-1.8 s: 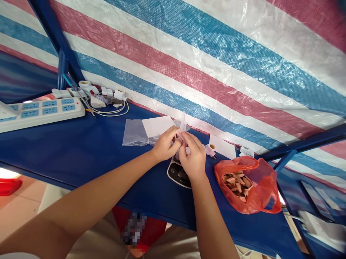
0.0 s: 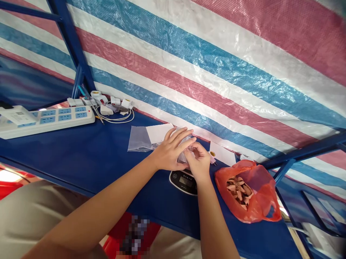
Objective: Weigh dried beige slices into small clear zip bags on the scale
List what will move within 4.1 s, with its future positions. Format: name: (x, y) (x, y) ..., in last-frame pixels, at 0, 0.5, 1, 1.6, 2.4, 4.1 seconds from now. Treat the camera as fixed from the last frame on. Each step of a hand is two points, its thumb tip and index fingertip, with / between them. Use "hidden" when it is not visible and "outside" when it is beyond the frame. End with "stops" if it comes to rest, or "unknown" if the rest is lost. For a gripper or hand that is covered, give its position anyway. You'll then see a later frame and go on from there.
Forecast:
small clear zip bag: (185, 150) (194, 152) (188, 155) (183, 159) (187, 154) (186, 148)
left hand: (188, 161)/(196, 140) (180, 152)/(192, 136) (159, 135)/(172, 124) (189, 171)/(197, 147) (183, 156)/(191, 145) (185, 150)/(191, 141)
right hand: (185, 149)/(186, 147) (197, 147)/(198, 148) (190, 149)/(190, 146) (183, 157)/(180, 151) (185, 156)/(185, 157) (204, 147)/(201, 147)

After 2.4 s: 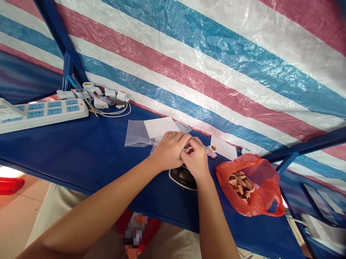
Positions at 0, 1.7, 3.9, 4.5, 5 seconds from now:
small clear zip bag: (187, 149) (186, 143) (182, 140) (181, 141) (187, 154)
left hand: (183, 151)/(191, 140) (185, 145)/(191, 135) (182, 141)/(190, 133) (182, 141)/(188, 132) (188, 153)/(195, 147)
right hand: (185, 151)/(185, 152) (205, 142)/(202, 141) unknown

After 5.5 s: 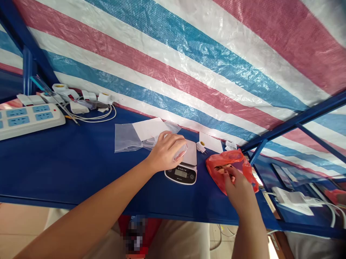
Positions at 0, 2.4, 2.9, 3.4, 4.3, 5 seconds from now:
small clear zip bag: (180, 151) (176, 147) (176, 147) (177, 147) (166, 135) (167, 134)
bunch of dried beige slices: hidden hidden (222, 176) (251, 208) (181, 157) (180, 155)
dried beige slice: hidden hidden hidden (254, 194) (170, 130) (163, 135)
left hand: (182, 151)/(189, 145) (177, 147)/(184, 140) (177, 147)/(184, 139) (179, 148)/(185, 140) (178, 139)/(170, 121) (177, 138)/(168, 119)

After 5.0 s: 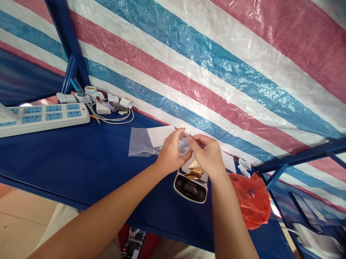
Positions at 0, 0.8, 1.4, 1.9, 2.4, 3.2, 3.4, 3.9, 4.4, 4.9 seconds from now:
small clear zip bag: (184, 146) (173, 146) (161, 140) (203, 163) (199, 167) stops
bunch of dried beige slices: (195, 170) (207, 161) (206, 163) (229, 162) (216, 158) (187, 148) (185, 146) (186, 149) (215, 160) (199, 162)
dried beige slice: (178, 145) (169, 148) (160, 140) (182, 150) (204, 159) (204, 159) (204, 159) (204, 159) (204, 159) hidden
left hand: (192, 150)/(185, 130) (179, 129)/(178, 124) (175, 125)/(169, 117) (212, 169)/(224, 163) (180, 145)/(179, 147) (194, 153)/(189, 147) (193, 150)/(189, 146) (195, 156)/(191, 147) (185, 138)/(184, 136) (179, 141)/(179, 139)
right hand: (189, 138)/(188, 143) (219, 143)/(216, 148) (221, 144)/(217, 149) (242, 152)/(240, 156) unknown

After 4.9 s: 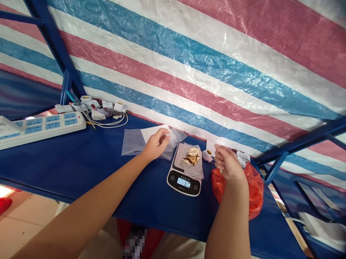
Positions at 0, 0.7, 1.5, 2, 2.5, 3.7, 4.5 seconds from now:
red plastic bag of slices: (246, 191) (246, 191) (246, 191) (246, 191) (234, 190) stops
bunch of dried beige slices: (191, 157) (191, 157) (191, 157) (191, 157) (191, 157) (191, 159) (196, 194)
left hand: (169, 138)/(169, 136) (168, 140)/(168, 139) (171, 142)/(171, 142) (169, 141)/(170, 140) (168, 142)/(170, 141) (174, 149)/(176, 149) (186, 171)/(185, 172)
right hand: (214, 145)/(222, 154) (212, 142)/(216, 151) (263, 207)/(261, 210) (251, 187)/(249, 189) (256, 182)/(256, 177) (195, 160)/(198, 162) (201, 195)/(205, 194)

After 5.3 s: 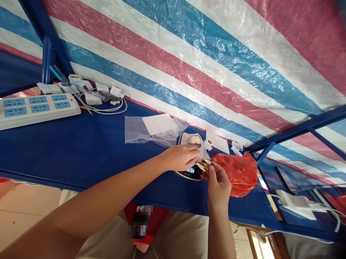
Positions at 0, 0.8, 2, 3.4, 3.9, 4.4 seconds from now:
small clear zip bag: (197, 147) (200, 147) (198, 148) (206, 152) (200, 154) (199, 160)
bunch of dried beige slices: (204, 166) (204, 163) (203, 153) (210, 149) (201, 155) (200, 161)
dried beige slice: (195, 140) (197, 141) (193, 141) (200, 151) (196, 151) (195, 154)
left hand: (195, 158)/(193, 160) (199, 157)/(198, 161) (200, 159)/(200, 163) (203, 164)/(206, 158) (202, 164)/(201, 164) (201, 160)/(204, 160)
right hand: (211, 165)/(210, 163) (210, 160)/(210, 159) (208, 155)/(210, 158) (219, 139)/(224, 137) (212, 151)/(209, 147) (212, 157)/(204, 158)

